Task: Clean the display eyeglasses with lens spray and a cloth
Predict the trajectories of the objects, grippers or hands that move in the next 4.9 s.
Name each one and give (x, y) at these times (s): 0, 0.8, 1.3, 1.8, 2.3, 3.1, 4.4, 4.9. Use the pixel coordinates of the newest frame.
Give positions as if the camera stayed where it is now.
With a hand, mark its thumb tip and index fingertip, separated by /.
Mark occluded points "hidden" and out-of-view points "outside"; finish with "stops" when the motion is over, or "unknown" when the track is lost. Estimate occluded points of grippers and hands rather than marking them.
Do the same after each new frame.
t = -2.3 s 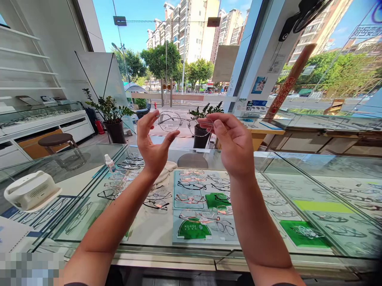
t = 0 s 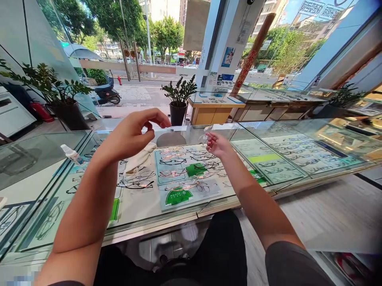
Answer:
thin round-rimmed eyeglasses: (207, 138) (203, 151) hidden hidden hidden hidden hidden hidden
rose-gold eyeglasses with tag: (196, 188) (196, 188) (196, 188) (196, 188) (196, 188) (196, 188) (186, 152) (165, 144)
left hand: (154, 136)/(169, 129) (155, 138)/(171, 136) (157, 144)/(174, 140) (158, 144)/(170, 138) (164, 149)/(171, 142) (168, 149)/(171, 140) (173, 160)/(169, 164) (159, 141)/(156, 143)
right hand: (208, 133)/(207, 133) (199, 140)/(199, 139) (179, 141)/(181, 143) (162, 145)/(165, 147) (163, 150)/(165, 152) (162, 153)/(163, 152) (180, 131)/(180, 135) (165, 143)/(165, 145)

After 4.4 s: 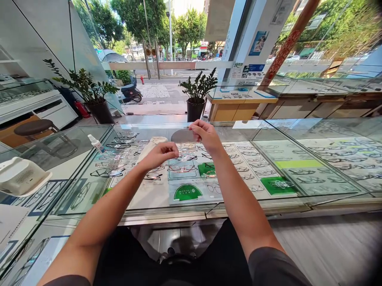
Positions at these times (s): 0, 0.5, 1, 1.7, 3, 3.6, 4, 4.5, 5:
rose-gold eyeglasses with tag: (186, 143) (165, 134) (166, 131) (161, 135) (154, 145) (148, 148) (149, 150) (149, 156) (153, 132)
left hand: (180, 155)/(176, 158) (167, 135)/(165, 137) (168, 134)/(166, 138) (165, 133)/(163, 137) (156, 139)/(150, 145) (151, 143)/(151, 148) (150, 144)/(149, 149) (148, 149)/(149, 155) (155, 134)/(152, 143)
right hand: (190, 125)/(190, 130) (173, 137)/(174, 139) (180, 134)/(180, 136) (170, 144)/(170, 145) (168, 161)/(172, 157) (166, 164)/(171, 160) (167, 165)/(171, 160) (168, 169)/(172, 165) (169, 145)/(176, 145)

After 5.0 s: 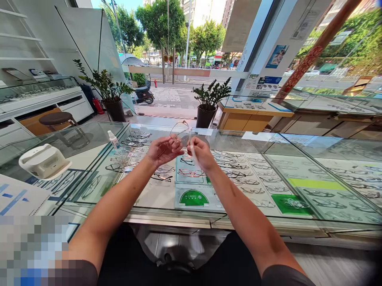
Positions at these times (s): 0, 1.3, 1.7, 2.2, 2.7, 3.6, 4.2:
rose-gold eyeglasses with tag: (183, 135) (188, 131) (189, 137) (201, 141) (203, 132) (191, 137) (181, 147)
small white spray bottle: (113, 139) (113, 139) (113, 139) (113, 139) (113, 139) (154, 138) (165, 140)
left hand: (173, 136)/(168, 144) (173, 129)/(173, 133) (185, 138)/(183, 142) (168, 140)/(174, 130) (118, 129)/(121, 120) (149, 122)/(157, 133) (171, 135)/(168, 141)
right hand: (185, 148)/(191, 149) (190, 144)/(194, 140) (179, 147)/(180, 139) (188, 139)/(190, 134) (191, 138)/(192, 134) (189, 139)/(185, 142) (176, 149)/(173, 154)

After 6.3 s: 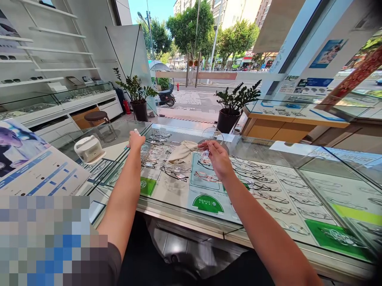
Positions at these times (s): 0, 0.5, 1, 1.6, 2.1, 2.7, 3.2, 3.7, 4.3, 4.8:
rose-gold eyeglasses with tag: (210, 141) (214, 140) (208, 142) (208, 145) (212, 140) (214, 138) (212, 140) (210, 142) (209, 152) (207, 157)
beige cleaning cloth: (183, 152) (183, 152) (183, 152) (183, 152) (193, 147) (192, 145) (200, 156) (201, 160) (198, 154) (193, 157)
left hand: (143, 138)/(137, 132) (154, 129)/(153, 117) (195, 149)/(199, 142) (197, 151)/(197, 142) (191, 150)/(190, 144) (187, 133)/(186, 132) (202, 139)/(202, 143) (208, 150)/(207, 156) (209, 151)/(203, 153) (208, 160)/(203, 162)
right hand: (209, 142)/(203, 145) (214, 139)/(208, 142) (213, 140)/(205, 144) (214, 140)/(207, 144) (216, 139)/(209, 142) (219, 137)/(213, 140) (219, 137)/(213, 140) (211, 142)/(206, 144) (201, 151)/(202, 153) (199, 165)/(198, 164)

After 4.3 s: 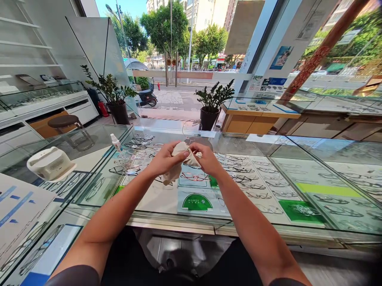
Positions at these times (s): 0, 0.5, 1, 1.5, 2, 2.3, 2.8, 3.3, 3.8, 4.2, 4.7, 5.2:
rose-gold eyeglasses with tag: (192, 153) (191, 158) (192, 160) (193, 157) (189, 158) (187, 170) (184, 169) (187, 170) (185, 160) (182, 165) (185, 168) (198, 176)
beige cleaning cloth: (178, 160) (167, 164) (173, 166) (178, 167) (169, 173) (155, 182) (155, 181) (162, 182) (163, 176) (163, 179) (168, 178) (180, 182)
left hand: (192, 152)/(187, 154) (192, 162)/(187, 163) (191, 168)/(195, 167) (189, 169)/(184, 169) (178, 169)/(178, 169) (172, 183)/(167, 177) (163, 182)/(162, 176) (168, 187)/(166, 179) (165, 176)/(163, 172) (162, 179)/(160, 174) (173, 179)/(168, 173) (190, 193)/(184, 186)
right hand: (184, 152)/(186, 154) (184, 167)/(183, 166) (182, 168)/(181, 167) (179, 170)/(179, 169) (176, 172)/(179, 167) (173, 179)/(180, 174) (174, 174)/(178, 170) (175, 174)/(179, 169) (175, 173)/(180, 168) (177, 175)/(181, 172) (177, 177)/(183, 170) (184, 178)/(187, 173)

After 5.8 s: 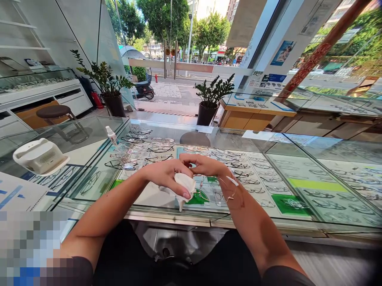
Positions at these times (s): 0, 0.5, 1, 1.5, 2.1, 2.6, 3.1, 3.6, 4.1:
rose-gold eyeglasses with tag: (202, 184) (196, 164) (188, 142) (192, 145) (186, 138) (183, 140) (180, 143) stops
beige cleaning cloth: (183, 187) (183, 173) (176, 155) (180, 159) (174, 147) (174, 150) (173, 153) (173, 155) (173, 152)
left hand: (191, 201)/(184, 195) (194, 180)/(185, 176) (192, 150)/(185, 149) (194, 153)/(190, 153) (176, 131)/(177, 141) (184, 145)/(182, 139) (179, 138)/(180, 144) (180, 136)/(178, 144) (185, 148)/(183, 137)
right hand: (182, 174)/(185, 172) (185, 154)/(193, 153) (191, 141)/(188, 140) (193, 140)/(189, 142) (197, 138)/(195, 144) (184, 147)/(183, 152) (184, 149)/(183, 152) (181, 151)/(179, 154) (185, 148)/(184, 154)

